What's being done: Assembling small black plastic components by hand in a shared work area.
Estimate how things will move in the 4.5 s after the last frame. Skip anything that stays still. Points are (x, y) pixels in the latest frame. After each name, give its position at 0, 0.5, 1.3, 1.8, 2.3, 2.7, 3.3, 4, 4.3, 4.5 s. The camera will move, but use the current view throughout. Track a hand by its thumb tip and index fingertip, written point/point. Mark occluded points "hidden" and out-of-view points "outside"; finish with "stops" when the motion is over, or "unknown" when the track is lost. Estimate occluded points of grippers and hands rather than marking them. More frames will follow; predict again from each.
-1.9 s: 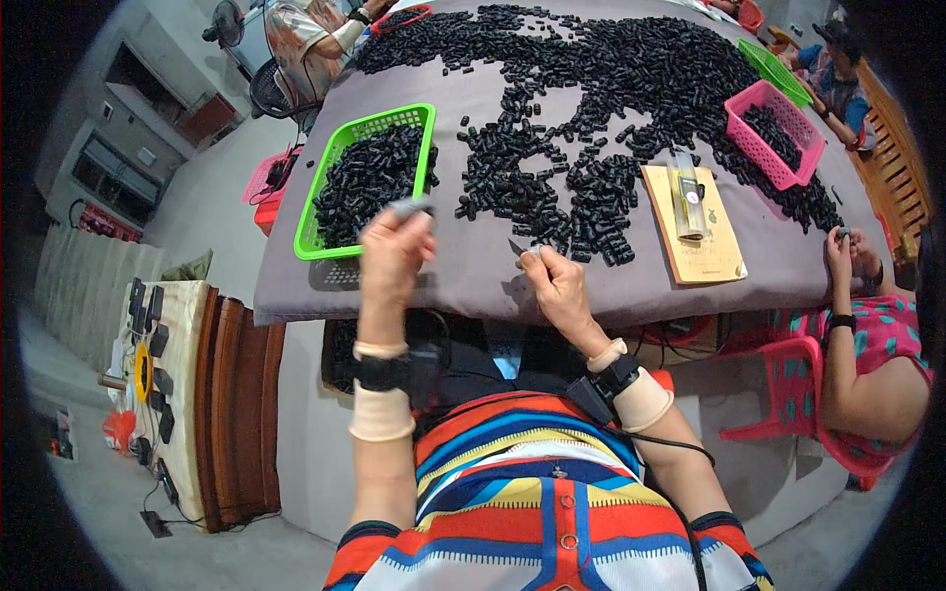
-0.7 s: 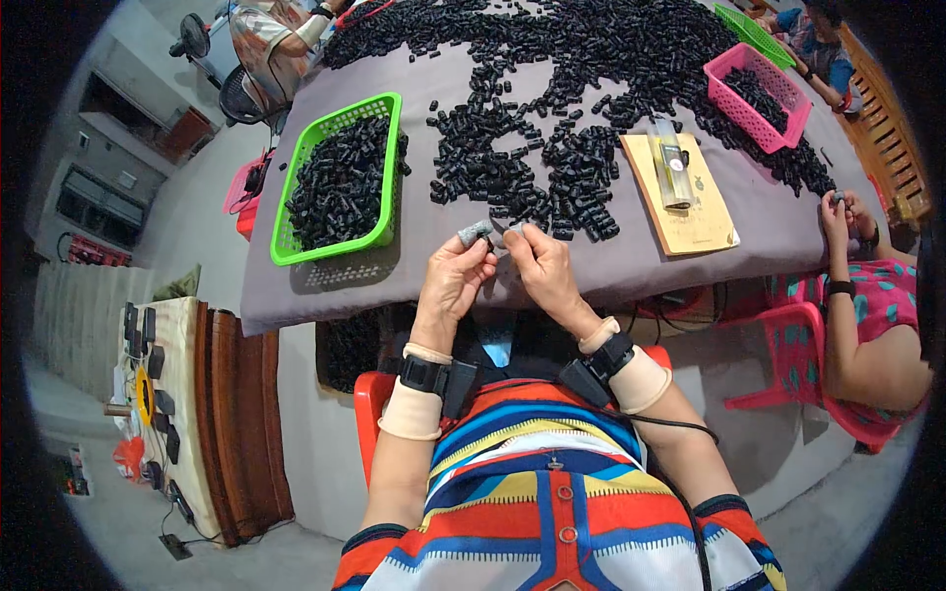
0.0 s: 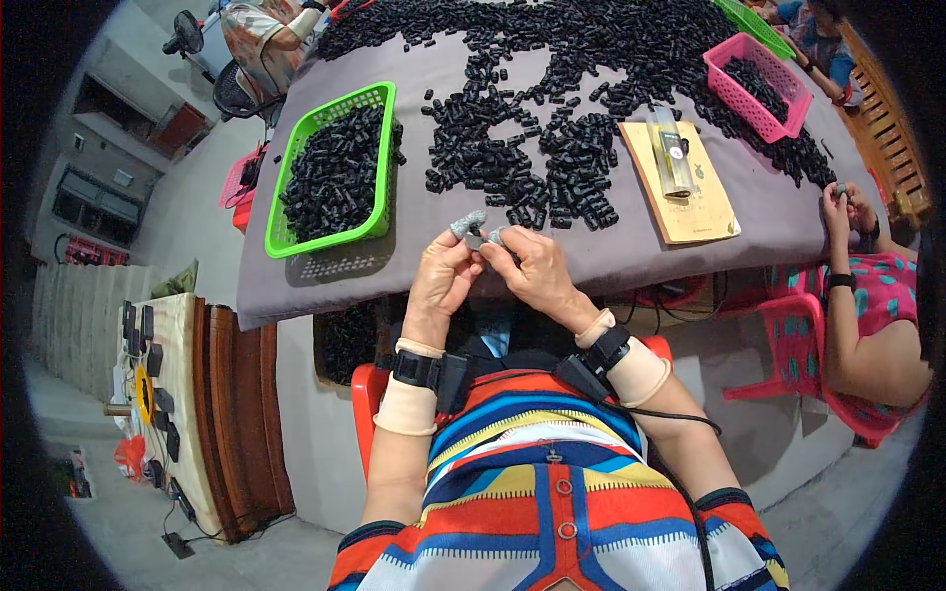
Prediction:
small metal trimming knife: (477, 244) (489, 230) (487, 227) (476, 245) (483, 235) (477, 241) stops

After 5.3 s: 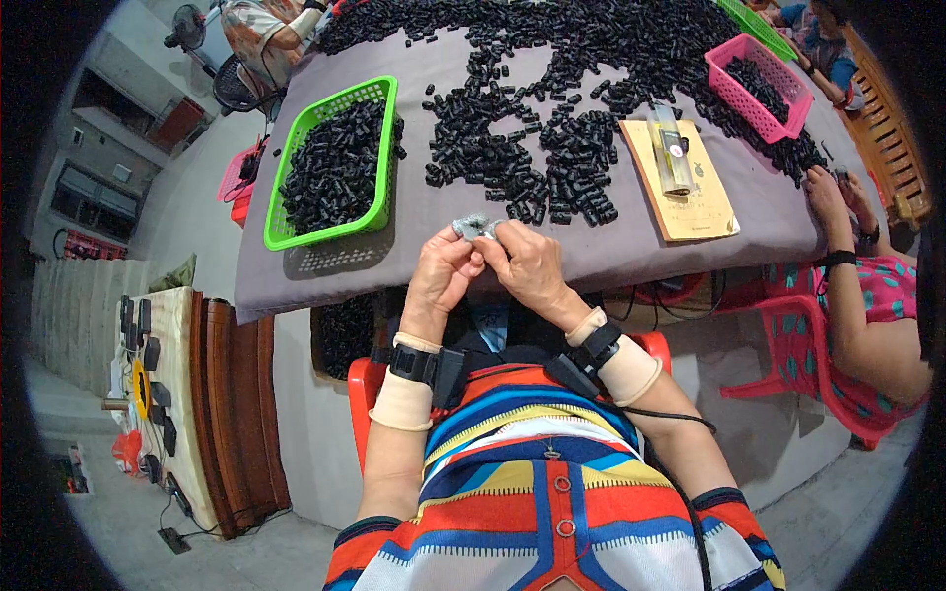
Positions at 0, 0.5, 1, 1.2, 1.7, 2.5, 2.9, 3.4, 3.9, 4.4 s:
small metal trimming knife: (473, 236) (498, 216) (515, 207) (515, 204) (513, 205) (500, 210) (503, 208) (477, 235) (479, 230) (487, 220)
small black plastic part: hidden hidden hidden hidden (503, 227) (490, 231) (479, 227) stops
left hand: (471, 237)/(479, 222) (409, 198)/(408, 181) (487, 201)/(489, 183) (494, 204)/(493, 187) (496, 232)/(500, 222) (484, 223)/(486, 214) (470, 227)/(473, 208) stops
right hand: (479, 243)/(498, 246) (504, 222)/(521, 238) (521, 209)/(523, 233) (522, 204)/(525, 234) (518, 209)/(522, 232) (508, 218)/(515, 234) (510, 215)/(520, 233) (491, 241)/(507, 245) (491, 237)/(508, 244) (496, 230)/(516, 243)

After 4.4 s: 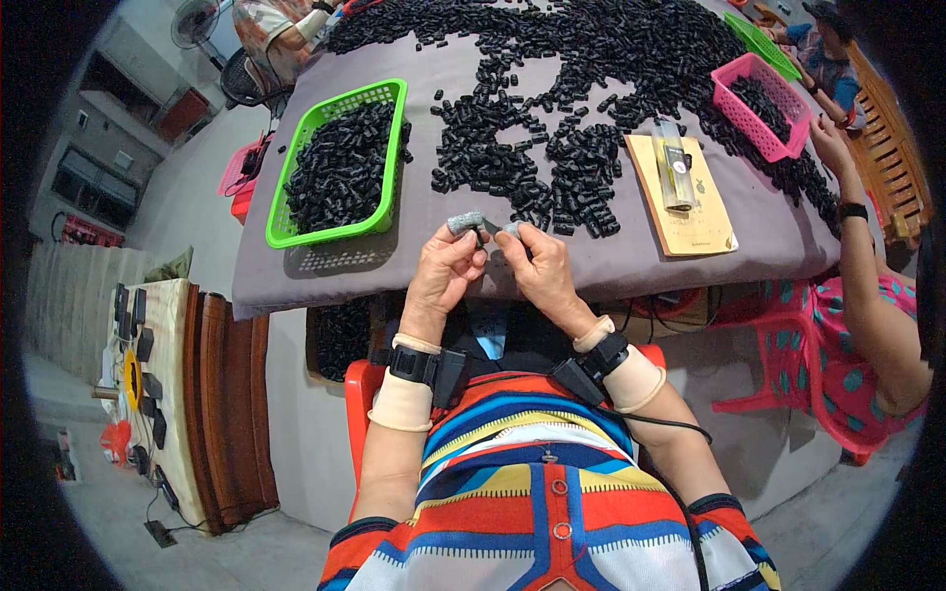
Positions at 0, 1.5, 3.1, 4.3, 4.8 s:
small metal trimming knife: (492, 228) (479, 246) (493, 228) (477, 245) (479, 245)
small black plastic part: (479, 238) (479, 235) (456, 230) hidden hidden
left hand: (468, 236)/(476, 221) (474, 243)/(482, 224) (449, 227)/(455, 210) unknown
right hand: (501, 237)/(519, 251) (491, 252)/(508, 255) (505, 236)/(519, 252) (488, 253)/(504, 258) (489, 254)/(507, 259)

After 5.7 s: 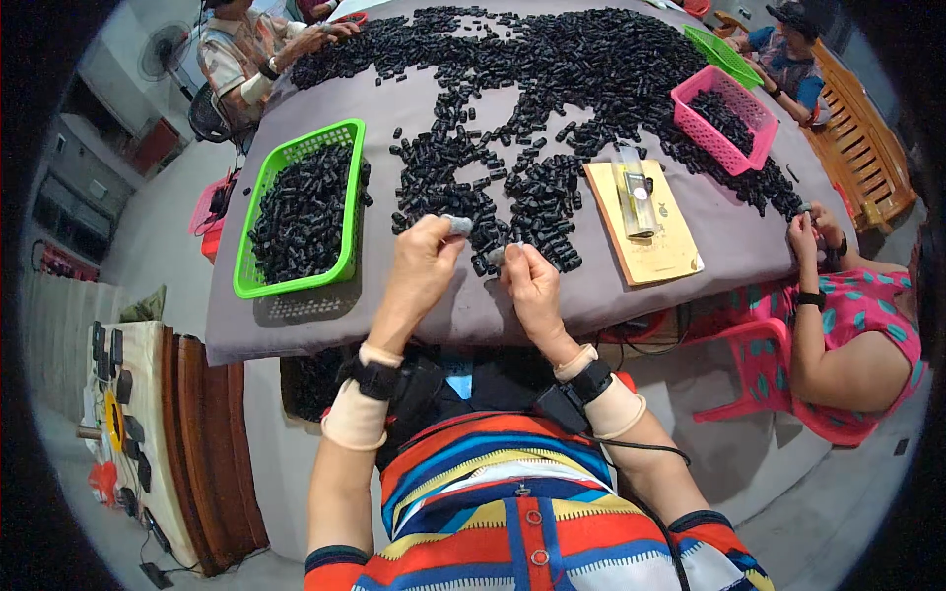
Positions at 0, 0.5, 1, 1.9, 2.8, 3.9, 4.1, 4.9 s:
small metal trimming knife: (506, 247) (496, 252) (473, 262) (453, 283) (459, 274) (448, 284) stops
small black plastic part: hidden (483, 261) (462, 273) (447, 272) stops
left hand: (460, 240)/(464, 225) (485, 264)/(472, 256) (462, 273)/(460, 257) (442, 276)/(448, 257) (440, 275)/(446, 258) (442, 284)/(449, 263) stops
right hand: (508, 248)/(508, 275) (501, 253)/(501, 273) (483, 267)/(494, 286) (464, 289)/(480, 290) (472, 280)/(488, 289) unknown

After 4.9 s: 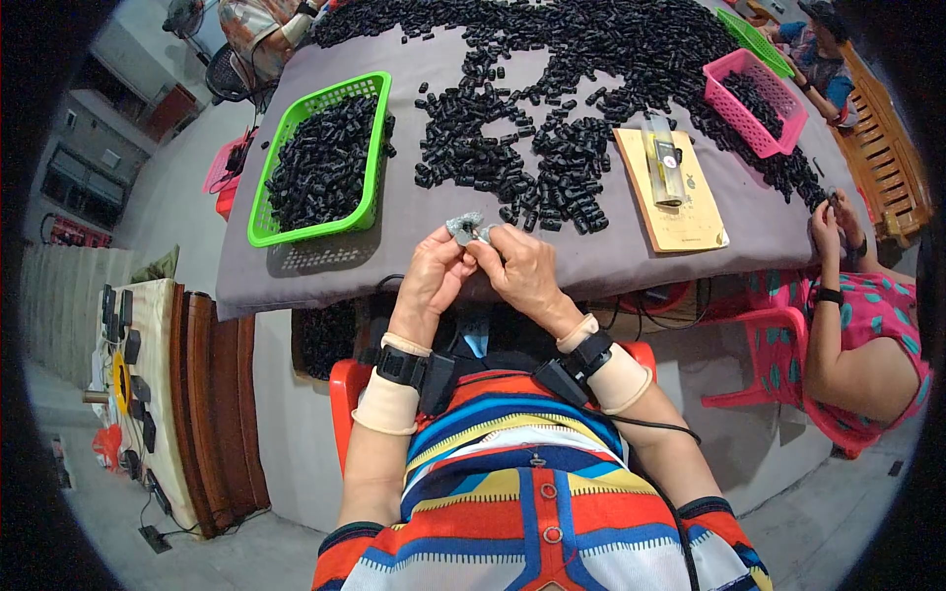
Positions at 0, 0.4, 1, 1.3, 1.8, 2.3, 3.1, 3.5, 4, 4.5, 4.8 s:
small metal trimming knife: (466, 239) (465, 238) (466, 240) (464, 241) (462, 238) (464, 239) (528, 196) (532, 196) (516, 201) stops
left hand: (466, 235)/(473, 220) (466, 234)/(474, 219) (463, 235)/(471, 221) (463, 236)/(472, 222) (464, 236)/(474, 222) (465, 233)/(474, 222) (405, 171)/(406, 156) (511, 215)/(502, 207) (498, 230)/(496, 215) (483, 226)/(487, 217) (498, 239)/(504, 229)
right hand: (475, 246)/(493, 250) (476, 243)/(494, 248) (476, 246)/(494, 250) (475, 247)/(491, 250) (474, 244)/(492, 248) (474, 245)/(491, 247) (532, 198)/(525, 230) (541, 197)/(528, 224) (522, 205)/(518, 235) (514, 214)/(514, 238) (516, 210)/(516, 235)

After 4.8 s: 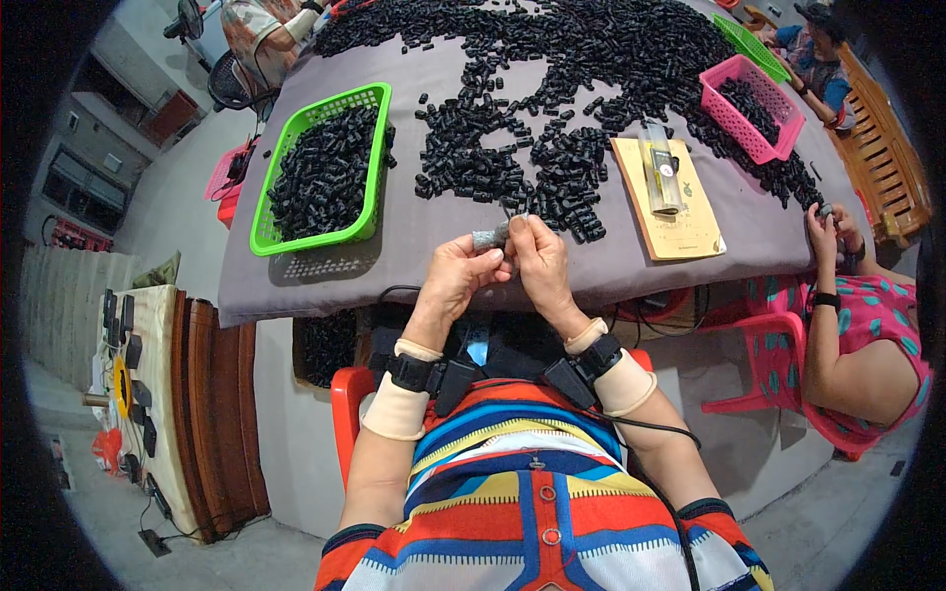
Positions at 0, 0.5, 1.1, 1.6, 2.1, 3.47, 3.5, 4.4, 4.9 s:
small metal trimming knife: (508, 216) (508, 217) (471, 249) (470, 249) (468, 249) (484, 230) (485, 230) (500, 222) (485, 227)
small black plastic part: (500, 247) (489, 246) (470, 237) (470, 239) (469, 238) hidden hidden hidden hidden
small black plastic part: hidden hidden hidden hidden hidden hidden hidden (480, 201) (484, 240)
left hand: (497, 249)/(503, 239) (485, 246)/(491, 238) (463, 241)/(470, 225) (464, 242)/(473, 226) (465, 244)/(472, 228) (374, 192)/(372, 174) (348, 178)/(344, 161) (479, 207)/(478, 194) (476, 241)/(481, 227)
right hand: (514, 221)/(515, 245) (513, 221)/(516, 247) (485, 254)/(502, 259) (481, 255)/(499, 261) (479, 256)/(497, 259) (494, 238)/(511, 254) (495, 238)/(511, 253) (507, 227)/(509, 242) (496, 234)/(509, 250)

